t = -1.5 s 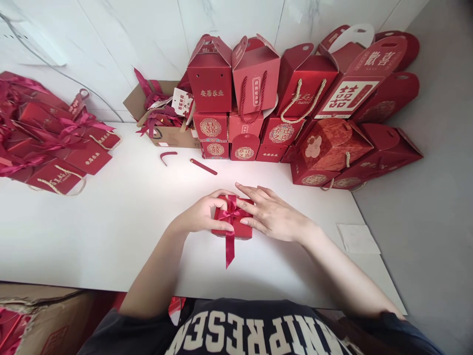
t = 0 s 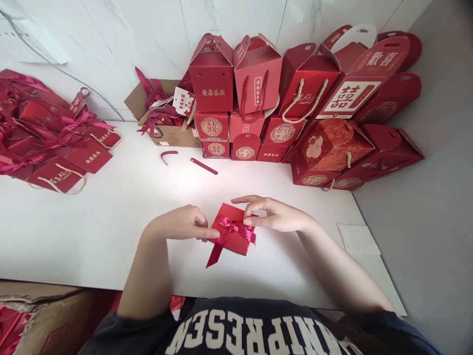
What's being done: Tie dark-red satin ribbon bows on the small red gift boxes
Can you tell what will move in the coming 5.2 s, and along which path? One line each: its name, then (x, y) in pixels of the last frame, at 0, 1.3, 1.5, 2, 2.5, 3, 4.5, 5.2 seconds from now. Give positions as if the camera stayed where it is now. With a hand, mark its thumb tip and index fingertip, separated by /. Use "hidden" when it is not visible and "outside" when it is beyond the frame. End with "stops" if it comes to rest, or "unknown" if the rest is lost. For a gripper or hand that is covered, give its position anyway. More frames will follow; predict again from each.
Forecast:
small red gift box with satin ribbon bow: (232, 229) (236, 225) (236, 225) (237, 223) (238, 218) (240, 220) (237, 216) (241, 218)
left hand: (213, 233)/(198, 239) (227, 234)/(213, 226) (224, 233)/(212, 224) (227, 226)/(214, 225) (224, 227)/(211, 218) (225, 215)/(221, 226) (229, 210)/(216, 216) (234, 207)/(215, 215)
right hand: (246, 224)/(249, 229) (250, 220)/(251, 230) (250, 219)/(251, 228) (250, 215)/(254, 223) (253, 207)/(258, 217) (256, 197)/(261, 208) (251, 220)/(263, 235) (261, 231)/(278, 234)

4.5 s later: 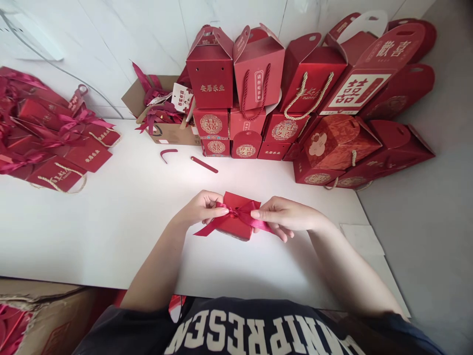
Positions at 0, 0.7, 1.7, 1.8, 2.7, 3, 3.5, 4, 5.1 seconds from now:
left hand: (229, 210)/(216, 215) (235, 207)/(215, 215) (232, 221)/(235, 210) (234, 218)/(233, 216) (237, 223)/(230, 221) (236, 223)/(229, 220) (228, 226)/(214, 217) (227, 207)/(220, 219) (232, 199)/(217, 214)
right hand: (252, 220)/(264, 236) (262, 232)/(280, 235) (255, 205)/(254, 205) (255, 207)/(255, 207) (256, 201)/(257, 209) (257, 215)/(259, 221) (259, 214)/(263, 222) (257, 204)/(255, 206) (254, 208)/(268, 220)

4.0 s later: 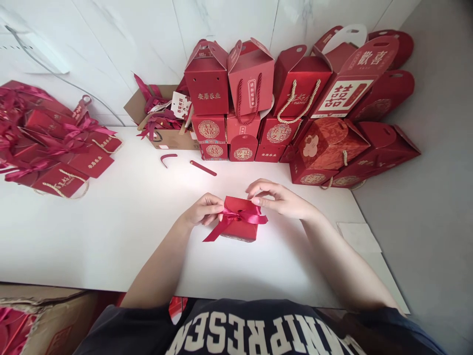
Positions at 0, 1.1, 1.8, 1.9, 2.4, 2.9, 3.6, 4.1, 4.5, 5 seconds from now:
small red gift box with satin ribbon bow: (240, 219) (238, 215) (243, 206) (243, 206) (242, 210) (239, 209) (240, 208) (232, 209) stops
left hand: (225, 208)/(219, 220) (230, 200)/(216, 215) (235, 204)/(221, 214) (234, 203)/(220, 214) (232, 203)/(218, 210) (226, 220)/(216, 229) (221, 214)/(207, 223) (219, 202)/(211, 207) (220, 204)/(214, 209) (220, 205)/(212, 213)
right hand: (254, 204)/(252, 206) (251, 208)/(265, 220) (250, 201)/(260, 211) (251, 200)/(259, 211) (266, 214)/(274, 223) (254, 200)/(255, 199) (257, 209)/(260, 210) (247, 213)/(249, 213) (245, 209)/(245, 210) (245, 210)/(248, 215)

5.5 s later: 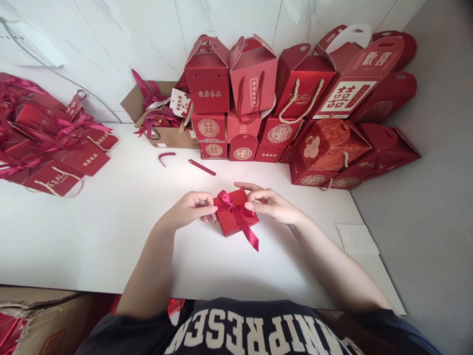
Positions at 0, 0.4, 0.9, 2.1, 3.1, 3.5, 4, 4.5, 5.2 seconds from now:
small red gift box with satin ribbon bow: (235, 212) (235, 212) (235, 213) (238, 218) (231, 219) (226, 208) (227, 212) (228, 211) (236, 224)
left hand: (219, 207)/(210, 215) (218, 211)/(211, 218) (216, 219)/(206, 224) (236, 215)/(235, 215) (226, 207)/(217, 215) (223, 206)/(201, 207) (223, 207)/(202, 207) (224, 209)/(204, 211) (230, 231)/(214, 222)
right hand: (246, 206)/(252, 214) (246, 207)/(257, 215) (246, 205)/(256, 214) (245, 199)/(248, 213) (237, 236)/(236, 234) (236, 241)/(216, 241) (262, 239)/(255, 251) (251, 211)/(258, 219) (260, 199)/(255, 202)

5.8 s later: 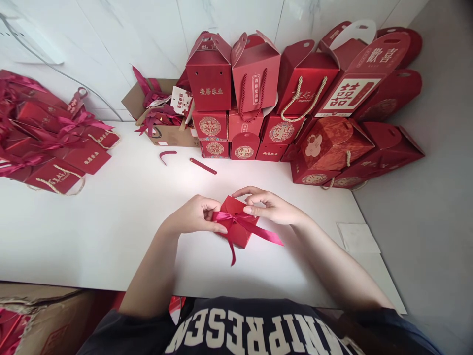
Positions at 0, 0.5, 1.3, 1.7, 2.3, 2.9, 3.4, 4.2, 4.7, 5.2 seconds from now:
left hand: (227, 232)/(211, 223) (230, 231)/(208, 221) (227, 229)/(207, 219) (223, 217)/(208, 217) (221, 209)/(201, 218) (223, 205)/(203, 215) (228, 213)/(203, 210) (230, 213)/(206, 213) (232, 218)/(216, 217) (234, 220)/(215, 216)
right hand: (245, 211)/(254, 219) (247, 210)/(252, 219) (247, 208)/(253, 217) (253, 197)/(251, 200) (256, 221)/(270, 231) (273, 212)/(274, 212) (217, 284)/(206, 252) (221, 256)/(217, 261) (243, 212)/(245, 214) (248, 213)/(244, 203)

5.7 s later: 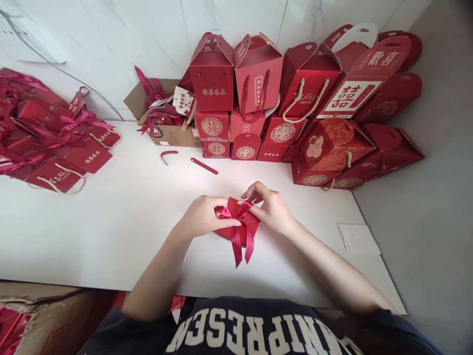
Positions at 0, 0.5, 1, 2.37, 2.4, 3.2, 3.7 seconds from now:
left hand: (242, 223)/(227, 220) (240, 226)/(230, 221) (232, 235)/(211, 222) (233, 235)/(217, 226) (233, 236)/(218, 227) (236, 237)/(223, 229) (237, 239)/(221, 229)
right hand: (244, 204)/(248, 201) (242, 200)/(251, 209) (244, 200)/(253, 210) (257, 220)/(263, 230) (257, 222)/(263, 231) (268, 203)/(262, 205) (249, 213)/(257, 221)

